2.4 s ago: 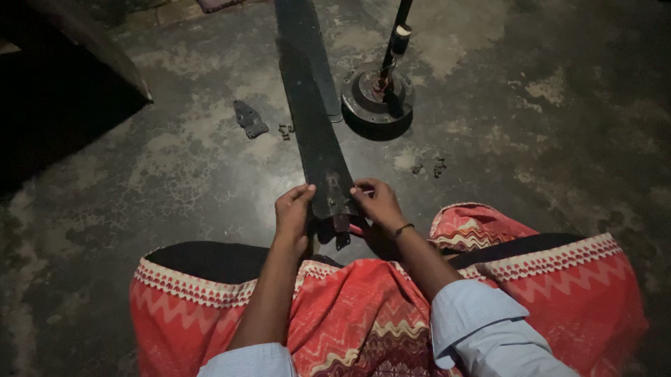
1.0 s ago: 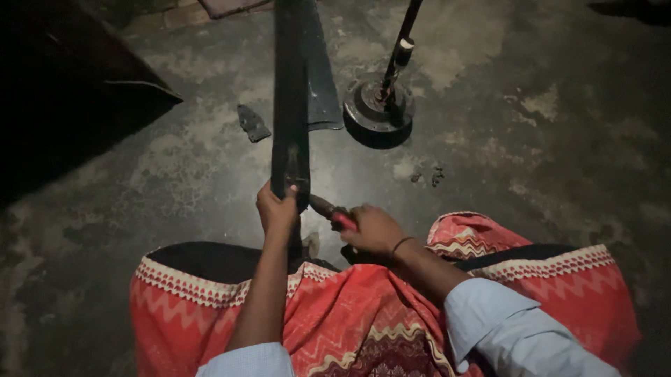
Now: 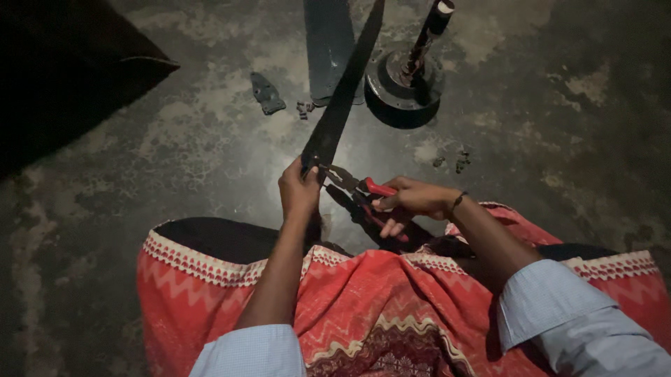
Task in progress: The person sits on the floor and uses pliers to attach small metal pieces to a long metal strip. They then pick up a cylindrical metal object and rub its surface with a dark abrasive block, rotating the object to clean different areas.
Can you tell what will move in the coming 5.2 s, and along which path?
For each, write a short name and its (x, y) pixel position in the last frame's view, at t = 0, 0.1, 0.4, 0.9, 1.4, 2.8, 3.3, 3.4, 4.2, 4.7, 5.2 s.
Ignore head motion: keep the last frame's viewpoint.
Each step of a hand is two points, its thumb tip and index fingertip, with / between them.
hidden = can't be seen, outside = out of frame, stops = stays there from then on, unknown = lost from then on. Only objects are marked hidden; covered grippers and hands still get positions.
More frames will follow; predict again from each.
red-handled pliers: (367, 193) (366, 192) (366, 192) (360, 176) (382, 178) (395, 203) stops
left hand: (316, 168)/(309, 154) (317, 168)/(313, 155) (321, 170)/(319, 150) (314, 167)/(306, 155) (310, 164)/(303, 162) (341, 180)/(337, 173) (336, 182)/(333, 171) (338, 180)/(335, 173) (337, 177)/(332, 166) stops
right hand: (375, 203)/(376, 209) (373, 202)/(373, 210) (373, 196)/(368, 207) (372, 190)/(370, 164) (390, 200)/(393, 174) (349, 179)/(364, 158) (359, 173)/(358, 151) (349, 174)/(358, 154) (359, 174)/(355, 158) (365, 169)/(358, 151) (357, 168)/(359, 163)

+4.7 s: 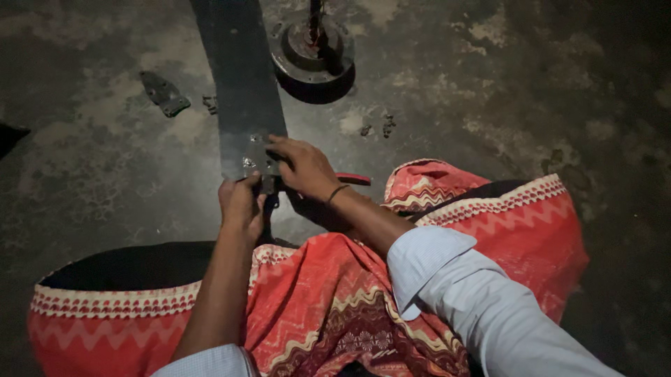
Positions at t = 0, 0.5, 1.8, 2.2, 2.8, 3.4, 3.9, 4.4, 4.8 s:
long dark metal fan blade: (246, 84) (246, 84) (242, 80) (239, 80) (238, 81) (233, 85) (230, 83) (229, 84) (230, 93)
dark metal blade bracket: (264, 179) (265, 180) (264, 183) (264, 184) (264, 184) (252, 181) (249, 174) (252, 173) (275, 182)
left hand: (257, 172)/(254, 161) (258, 174)/(255, 166) (262, 177)/(252, 164) (262, 176)/(254, 166) (260, 175)/(251, 176) (211, 167)/(232, 157) (241, 173)/(243, 165) (248, 173)/(252, 169) (204, 173)/(204, 168)
right hand: (281, 162)/(269, 145) (272, 163)/(275, 157) (267, 162)/(271, 158) (269, 164)/(274, 160) (276, 162)/(270, 157) (273, 148)/(286, 162) (273, 140)/(274, 153) (275, 137)/(275, 148) (299, 136)/(304, 136)

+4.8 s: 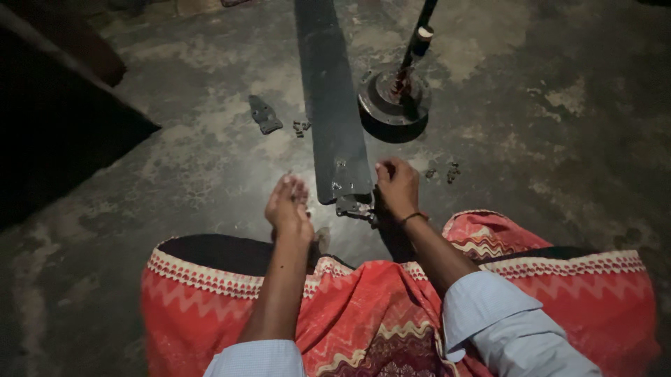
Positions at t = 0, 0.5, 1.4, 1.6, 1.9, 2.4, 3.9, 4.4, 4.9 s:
small metal bolt: hidden hidden (333, 182) hidden hidden hidden hidden hidden (348, 179)
left hand: (288, 181)/(287, 177) (305, 168)/(312, 166) (315, 175)/(324, 168) (338, 178)/(346, 170) (342, 181)/(349, 174) (345, 182)/(352, 179) (327, 178)/(333, 170) (345, 184)/(350, 174) (343, 181)/(348, 174)
right hand: (377, 164)/(381, 164) (302, 231)/(304, 178) (339, 196)/(338, 187) (349, 198)/(352, 189) (346, 202)/(348, 195) (345, 207)/(351, 198) (332, 212)/(330, 199) (347, 204)/(350, 196) (372, 172)/(370, 164)

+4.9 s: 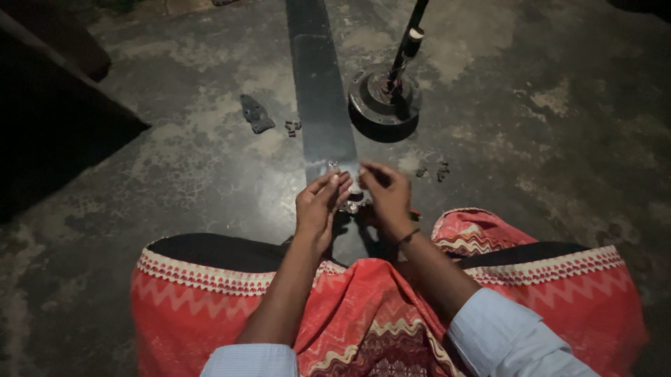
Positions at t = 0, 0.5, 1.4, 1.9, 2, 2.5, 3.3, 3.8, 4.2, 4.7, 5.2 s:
small metal bolt: (339, 178) (348, 179) (349, 183) (351, 183) (351, 183) (351, 183) (352, 186) (397, 175) hidden hidden hidden
small metal nut: (362, 165) (356, 173) (352, 183) (354, 182) (354, 181) (355, 183) (354, 186) (395, 175) hidden hidden hidden
left hand: (334, 180)/(339, 173) (342, 182)/(346, 178) (342, 182)/(348, 181) (345, 185)/(348, 180) (347, 186)/(351, 183) (344, 184)/(348, 181) (344, 187)/(350, 186) (342, 194)/(332, 188) (323, 198)/(310, 182) (317, 188)/(310, 179) (334, 186)/(328, 176)
right hand: (363, 171)/(361, 163) (360, 176)/(356, 169) (360, 187)/(355, 180) (361, 185)/(354, 189) (358, 181)/(358, 196) (360, 177)/(365, 194) (358, 187)/(355, 197) (397, 174)/(402, 178) (422, 175)/(427, 180) (368, 188)/(369, 184) (345, 187)/(350, 187)

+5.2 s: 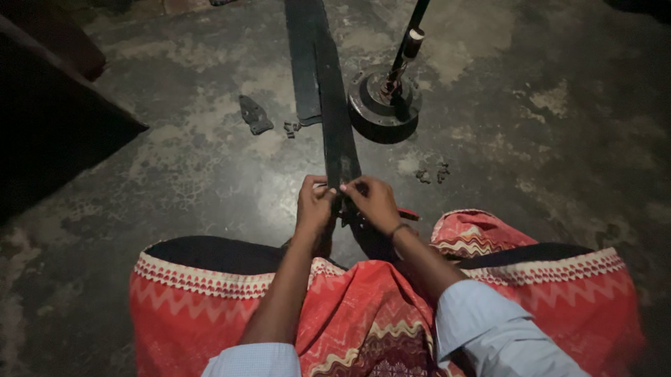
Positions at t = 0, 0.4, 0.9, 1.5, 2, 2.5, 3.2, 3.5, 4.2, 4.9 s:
dark metal blade bracket: (344, 203) (344, 202) (340, 204) (340, 203) (343, 204) (342, 205) (341, 205) (340, 206) (335, 204) (323, 182)
left hand: (335, 188)/(329, 178) (337, 188)/(334, 178) (329, 185)/(325, 176) (330, 188)/(326, 180) (330, 188)/(325, 179) (327, 187)/(324, 177) (326, 186)/(321, 177) (324, 188)/(321, 180) (315, 186)/(312, 177) (309, 182)/(315, 176)
right hand: (345, 189)/(351, 189) (348, 185)/(360, 180) (343, 183)/(345, 178) (347, 183)/(346, 175) (346, 187)/(341, 182) (344, 185)/(346, 178) (341, 186)/(347, 181) (341, 189)/(343, 178) (373, 173)/(374, 173) (350, 175)/(348, 179)

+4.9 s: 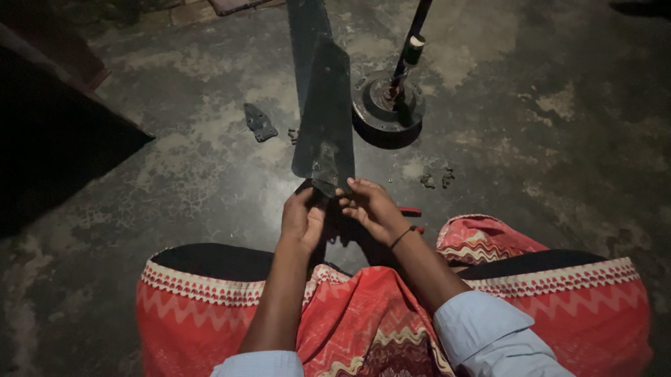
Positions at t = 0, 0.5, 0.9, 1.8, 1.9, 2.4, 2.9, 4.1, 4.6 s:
long dark metal fan blade: (326, 113) (323, 119) (321, 124) (321, 132) stops
left hand: (311, 188)/(317, 182) (321, 197)/(323, 196) (311, 204)/(305, 202) (343, 197)/(347, 196) (342, 198)/(345, 196) (344, 203)/(346, 196) (343, 192)/(347, 186) (345, 196)/(351, 193) (351, 199)/(353, 194)
right hand: (351, 180)/(348, 184) (348, 182)/(343, 185) (342, 188)/(342, 194) (389, 183)/(391, 179) (393, 182)/(396, 176) (392, 179)/(395, 174) (364, 189)/(361, 185) (360, 197)/(357, 191) (361, 193)/(362, 204)

